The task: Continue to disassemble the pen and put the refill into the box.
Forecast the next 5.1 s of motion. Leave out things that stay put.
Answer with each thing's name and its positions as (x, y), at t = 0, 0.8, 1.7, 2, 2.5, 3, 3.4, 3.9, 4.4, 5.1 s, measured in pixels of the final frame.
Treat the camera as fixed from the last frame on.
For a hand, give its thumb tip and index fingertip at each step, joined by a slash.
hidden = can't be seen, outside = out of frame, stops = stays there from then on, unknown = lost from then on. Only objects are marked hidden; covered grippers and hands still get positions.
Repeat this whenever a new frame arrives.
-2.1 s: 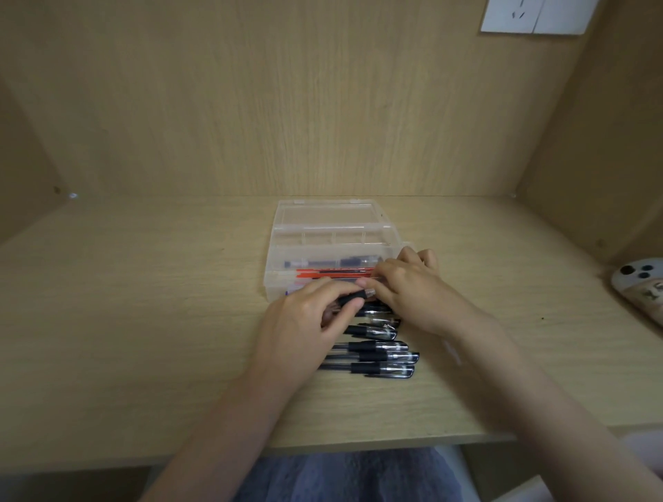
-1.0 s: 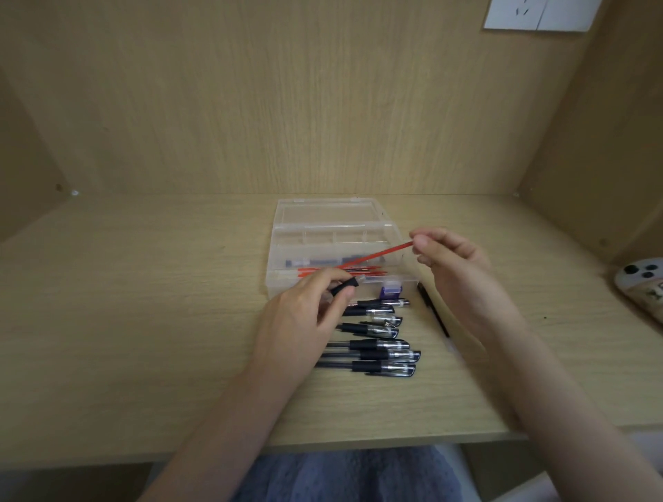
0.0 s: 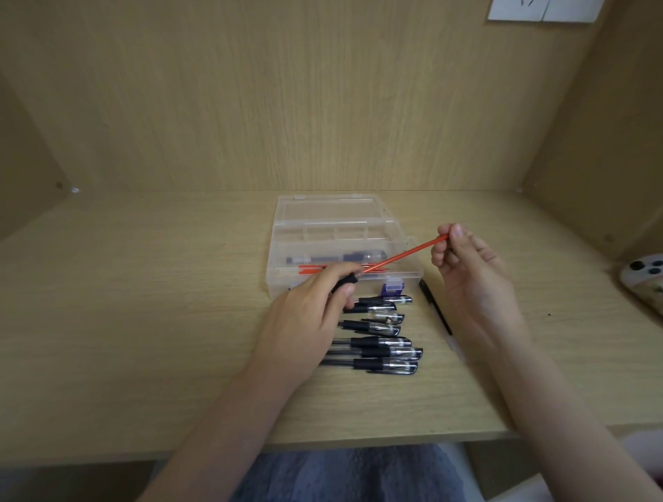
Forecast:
black gel pen: (341, 283) (339, 288) (342, 299) (341, 299) (341, 297) (343, 294) (341, 293) (345, 295) stops
red pen refill: (405, 254) (362, 279) (367, 292) (366, 294) (365, 291) (368, 290) hidden hidden hidden hidden
silver cone pen tip: (390, 320) (390, 320) (391, 328) (390, 330) (401, 309) (389, 284) (371, 286) (374, 290) (379, 291) (376, 296)
left hand: (348, 285)/(363, 267) (357, 288)/(357, 275) (359, 299)/(359, 291) (358, 300)/(360, 291) (360, 298)/(361, 286) (359, 298)/(363, 286) (359, 297)/(360, 284) (362, 301)/(363, 286) stops
right hand: (449, 230)/(439, 230) (392, 320)/(389, 313) (390, 336)/(381, 320) (391, 336)/(384, 321) (401, 315)/(399, 309) (385, 292)/(381, 279) (367, 290)/(365, 284) (371, 283)/(373, 295) (379, 275)/(376, 294) (371, 296)/(375, 298)

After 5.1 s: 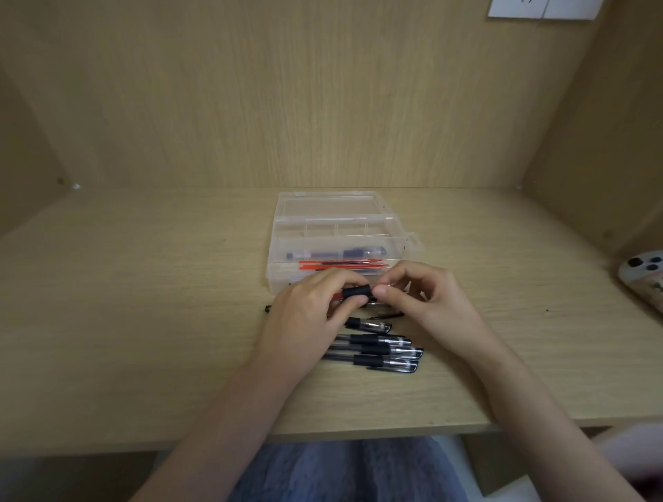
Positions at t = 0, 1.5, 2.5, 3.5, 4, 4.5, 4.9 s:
black gel pen: (348, 292) (346, 281) (356, 295) (337, 215) (340, 248) stops
silver cone pen tip: (376, 290) (381, 270) hidden hidden hidden hidden hidden
clear pen cap with black clip: (386, 314) (381, 310) (381, 292) (370, 207) hidden hidden hidden
black gel pen: (350, 323) (350, 323) (350, 323) (350, 323) (350, 323) (362, 327) (350, 309)
clear pen cap with black clip: (376, 327) (376, 327) (376, 327) (376, 327) (376, 327) (376, 328) (369, 304)
left hand: (366, 297)/(367, 282) (358, 284)/(364, 261) (368, 301)/(370, 283) (340, 216)/(350, 199) (348, 225)/(358, 217) (367, 321)/(380, 311) (365, 309)/(373, 296)
right hand: (371, 291)/(375, 293) (385, 315)/(384, 306) (388, 293)/(385, 288) (424, 255)/(397, 265) (418, 260)/(395, 277) (404, 269)/(389, 291) (375, 295)/(373, 299)

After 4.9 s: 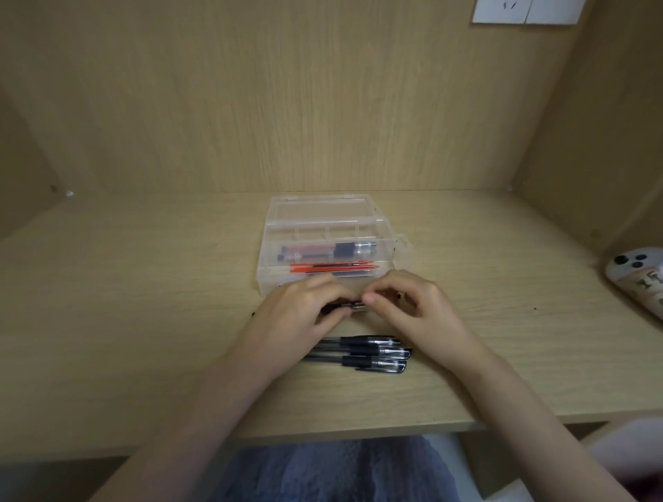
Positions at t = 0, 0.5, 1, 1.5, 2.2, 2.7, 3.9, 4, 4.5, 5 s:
black gel pen: (331, 308) (329, 299) (325, 300) (322, 302) (318, 300) (317, 297) (325, 299) (325, 299) (317, 293) (313, 291)
clear pen cap with black clip: (357, 305) (365, 294) (363, 295) (366, 296) (352, 320) stops
silver cone pen tip: hidden hidden hidden hidden (359, 297) (358, 292) (366, 295) (366, 296) (379, 282) (350, 331)
left hand: (353, 311)/(362, 298) (356, 301)/(352, 289) (359, 297)/(363, 284) (362, 299)/(351, 300) (348, 306)/(343, 293) (351, 299)/(351, 287) (349, 299)/(344, 292) (348, 299)/(345, 293) (341, 292)/(337, 286) (337, 290)/(334, 284)
right hand: (363, 296)/(361, 300) (362, 302)/(362, 292) (365, 303)/(364, 292) (368, 304)/(367, 293) (364, 307)/(362, 288) (355, 301)/(354, 288) (364, 293)/(359, 285) (360, 298)/(361, 292) (371, 293)/(372, 281) (353, 322)/(355, 311)

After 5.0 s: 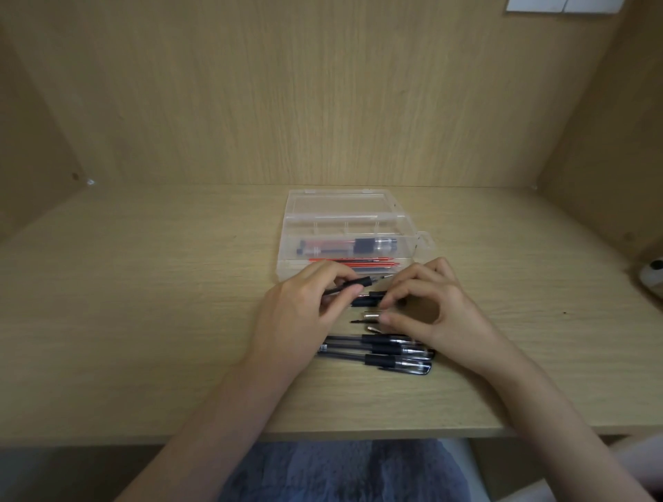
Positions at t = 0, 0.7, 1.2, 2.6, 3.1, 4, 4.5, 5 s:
black gel pen: (344, 287) (350, 288) (356, 292) (350, 285) (350, 284) (348, 276) stops
black pen refill: (379, 277) (394, 276) (466, 287) (459, 312) stops
black pen refill: hidden hidden (351, 263) (351, 262) (352, 263) (425, 232) (424, 243) (424, 246)
left hand: (361, 286)/(356, 280) (371, 293)/(366, 281) (371, 296)/(367, 286) (365, 288)/(359, 278) (363, 290)/(359, 278) (358, 283)/(355, 269) stops
right hand: (376, 320)/(377, 309) (407, 280)/(402, 273) (458, 245)/(458, 254) (368, 256)/(369, 262) (374, 266)/(379, 275) (461, 201)/(445, 204) (462, 213)/(444, 219) (465, 218)/(447, 225)

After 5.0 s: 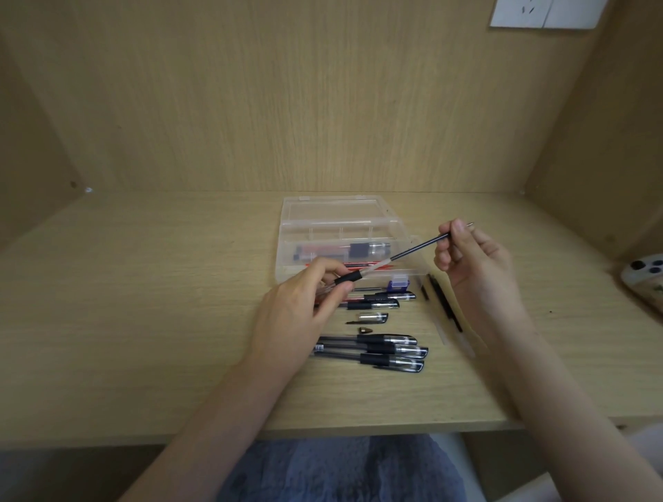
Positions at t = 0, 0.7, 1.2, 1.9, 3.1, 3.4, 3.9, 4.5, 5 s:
silver cone pen tip: (365, 330) (365, 330) (365, 330) (365, 330) (361, 327) (360, 321) (393, 270) (372, 280) (377, 283)
black pen refill: (414, 248) (413, 252) (411, 252) (409, 257) (366, 272) (367, 271) (369, 275) hidden hidden
right hand: (453, 222)/(436, 229) (450, 230)/(434, 235) (449, 231)/(434, 238) (443, 235)/(426, 242) (357, 330)/(351, 320) (359, 322)/(354, 318) (389, 277)/(388, 263) (368, 279)/(369, 281) (379, 263)/(376, 290)

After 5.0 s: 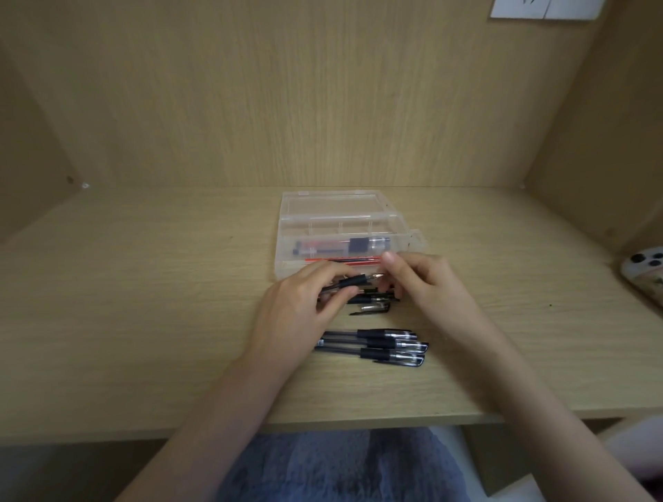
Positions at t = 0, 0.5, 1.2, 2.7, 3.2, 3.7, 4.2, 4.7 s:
black gel pen: (345, 283) (346, 282) (347, 283) (347, 284) (349, 282) (328, 221) (342, 233) (334, 234)
clear pen cap with black clip: (372, 308) (372, 308) (372, 308) (379, 278) (377, 278) (364, 218) (364, 232) (366, 233)
left hand: (358, 287)/(360, 272) (359, 288)/(360, 271) (361, 289)/(361, 272) (357, 290)/(360, 272) (359, 286)/(362, 269) (338, 223)/(347, 214) (354, 221)/(361, 219) (360, 334)/(372, 318)
right hand: (379, 257)/(376, 284) (369, 278)/(370, 274) (372, 273)/(374, 285) (380, 281)/(376, 274) (388, 273)/(379, 262) (404, 262)/(387, 283) (403, 262)/(386, 284) (395, 272)/(385, 293)

